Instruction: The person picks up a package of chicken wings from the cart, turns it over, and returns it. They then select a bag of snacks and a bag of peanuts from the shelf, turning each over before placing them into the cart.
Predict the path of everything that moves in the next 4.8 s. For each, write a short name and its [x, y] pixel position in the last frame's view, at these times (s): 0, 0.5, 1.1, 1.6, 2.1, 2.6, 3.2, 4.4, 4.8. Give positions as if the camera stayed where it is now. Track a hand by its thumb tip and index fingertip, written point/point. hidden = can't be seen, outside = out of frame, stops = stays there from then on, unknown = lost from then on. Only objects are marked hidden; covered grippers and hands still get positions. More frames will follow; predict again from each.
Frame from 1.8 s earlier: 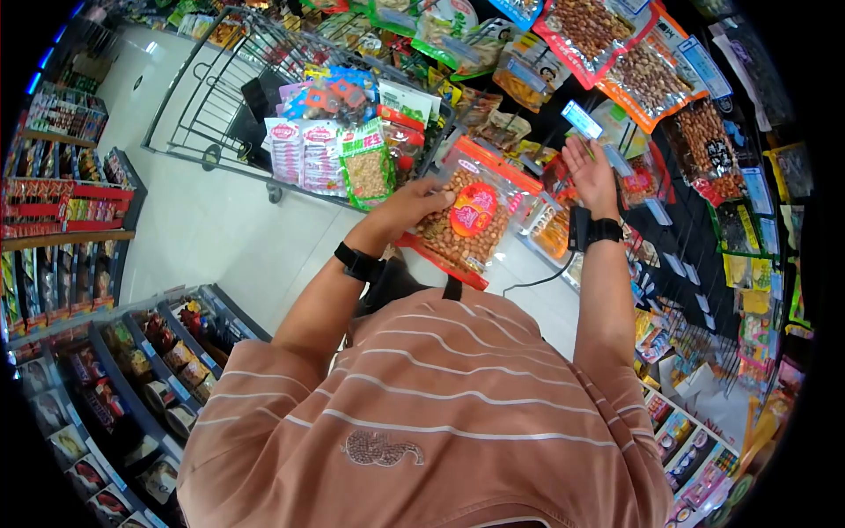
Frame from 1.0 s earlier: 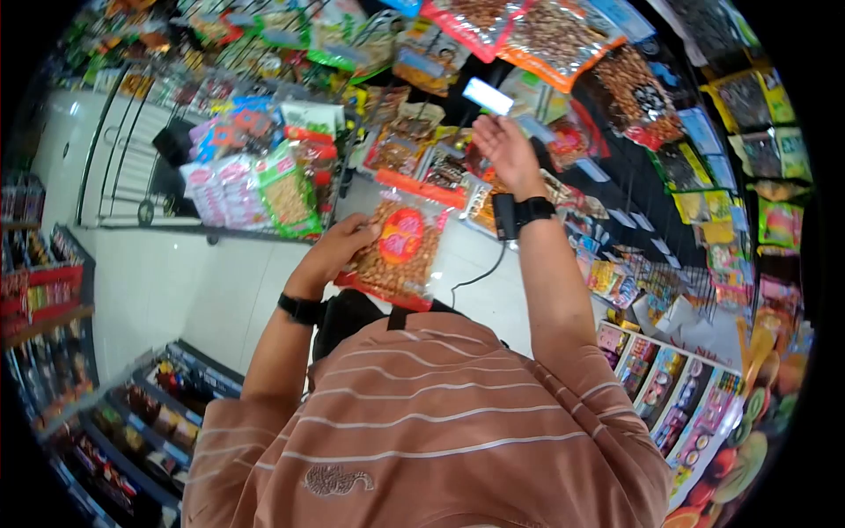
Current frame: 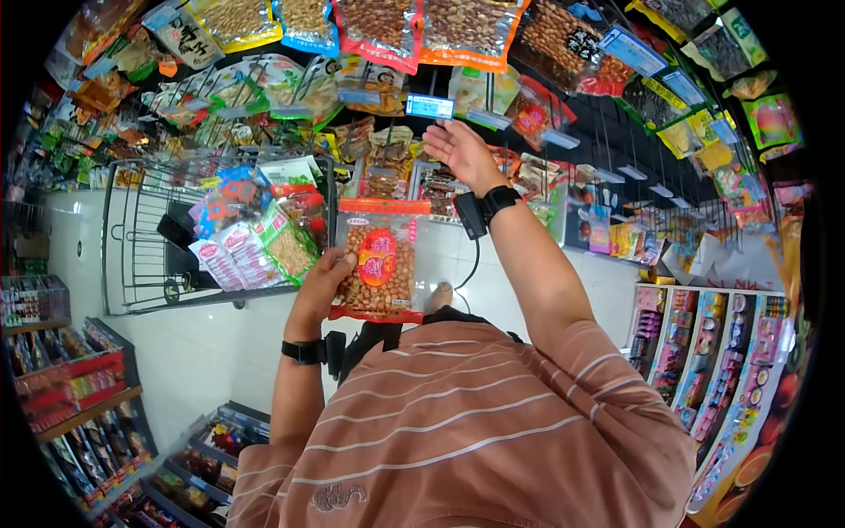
red-edged clear bag of peanuts: [379, 260] [378, 258] [377, 226] [426, 221] [456, 218] [468, 212] [443, 219] [468, 236] [474, 238]
left hand: [350, 257]/[356, 253] [350, 254]/[355, 253] [348, 231]/[352, 232] [402, 224]/[402, 217] [433, 223]/[411, 208] [449, 208]/[427, 197] [404, 246]/[445, 231] unknown
right hand: [448, 122]/[438, 122] [448, 122]/[439, 121] [438, 184]/[426, 192] [459, 218]/[447, 210] [491, 220]/[480, 209] [500, 223]/[486, 212] [476, 263]/[451, 242] [483, 280]/[454, 258] [486, 282]/[459, 259]

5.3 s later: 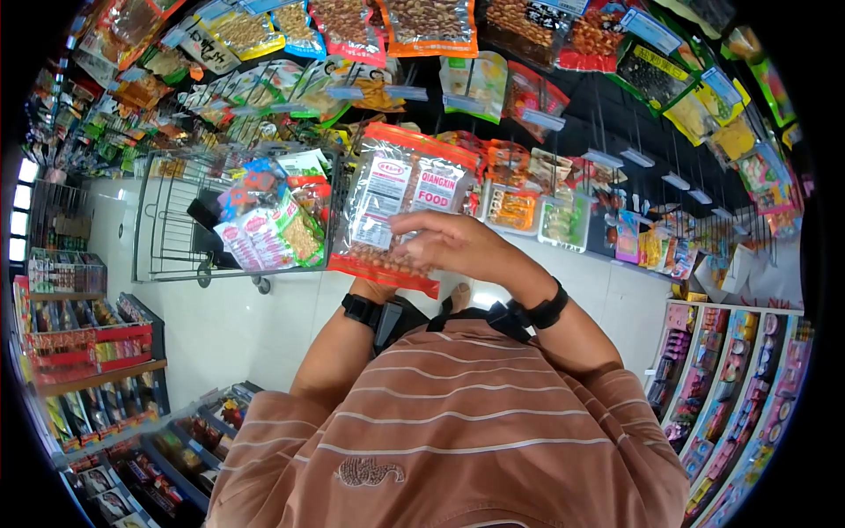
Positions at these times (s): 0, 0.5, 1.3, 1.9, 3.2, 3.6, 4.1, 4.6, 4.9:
red-edged clear bag of peanuts: [404, 207] [397, 213] [434, 198] [451, 187] [453, 190] [454, 191] [458, 193] stops
left hand: [409, 246]/[428, 233] [387, 221]/[418, 215] [396, 183]/[403, 182] [325, 101]/[344, 102] [336, 106]/[341, 102] [337, 106]/[341, 102] [349, 99]/[363, 94] [361, 96]/[376, 92] [359, 97]/[376, 92]
right hand: [413, 248]/[395, 232] [417, 245]/[401, 233] [454, 186]/[452, 184] [470, 179]/[468, 175] [471, 182]/[469, 179] [473, 183]/[471, 181] [477, 184]/[475, 182] stops

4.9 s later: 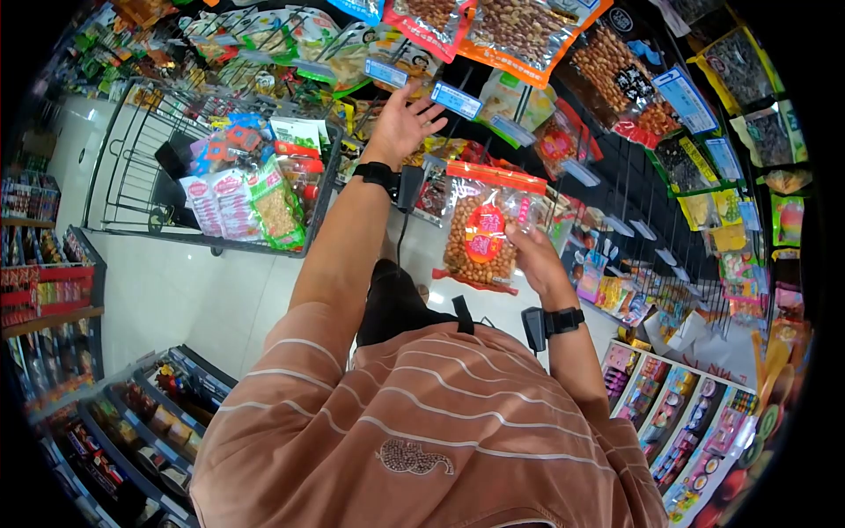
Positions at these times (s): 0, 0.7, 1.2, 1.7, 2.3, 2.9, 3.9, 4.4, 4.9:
red-edged clear bag of peanuts: [487, 228] [485, 229] [485, 229] [487, 228] [502, 217] [508, 216] [487, 202] [498, 201] [497, 174]
left hand: [409, 85]/[421, 84] [406, 86]/[420, 86] [406, 86]/[420, 86] [403, 87]/[420, 87] [457, 168]/[459, 177] [478, 204]/[479, 197] [459, 182]/[493, 206] [467, 180]/[466, 191] [469, 163]/[465, 162]
right hand: [511, 227]/[504, 217] [511, 227]/[503, 218] [511, 226]/[502, 221] [512, 225]/[502, 222] [521, 218]/[510, 215] [528, 216]/[514, 210] [513, 249]/[485, 217] [520, 216]/[499, 207] [512, 187]/[504, 185]

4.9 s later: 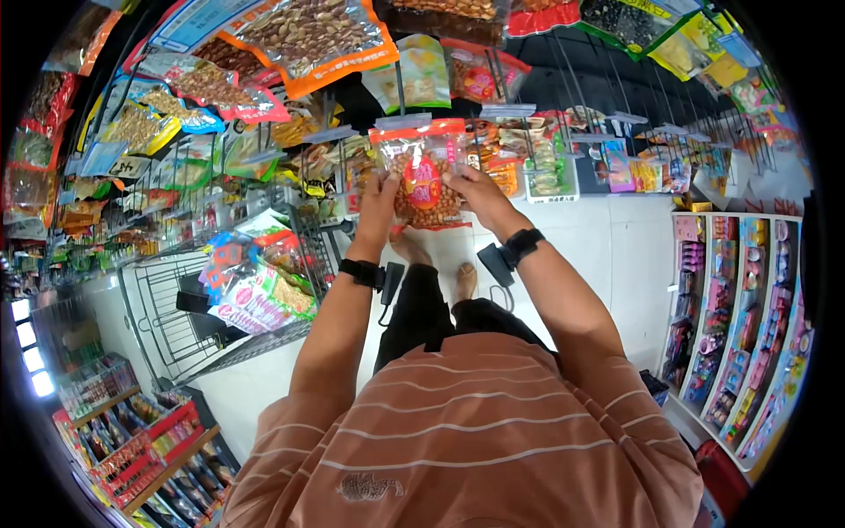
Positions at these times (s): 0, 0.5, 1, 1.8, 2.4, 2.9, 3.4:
red-edged clear bag of peanuts: [421, 174] [413, 153] [414, 146] [409, 89] stops
wire shopping cart with snacks: [232, 293] [232, 293] [232, 293] [232, 293] [232, 293] [232, 293] [254, 304]
left hand: [393, 177]/[394, 172] [388, 161]/[391, 157] [387, 150]/[387, 146] [343, 216]/[343, 212] [329, 301]/[318, 301] [338, 329]/[329, 329] [377, 350]/[367, 345]
right hand: [445, 175]/[442, 171] [441, 156]/[437, 151] [438, 146]/[436, 141] [430, 97]/[433, 90] [462, 176]/[459, 178] [485, 231]/[482, 229] [496, 302]/[490, 298]

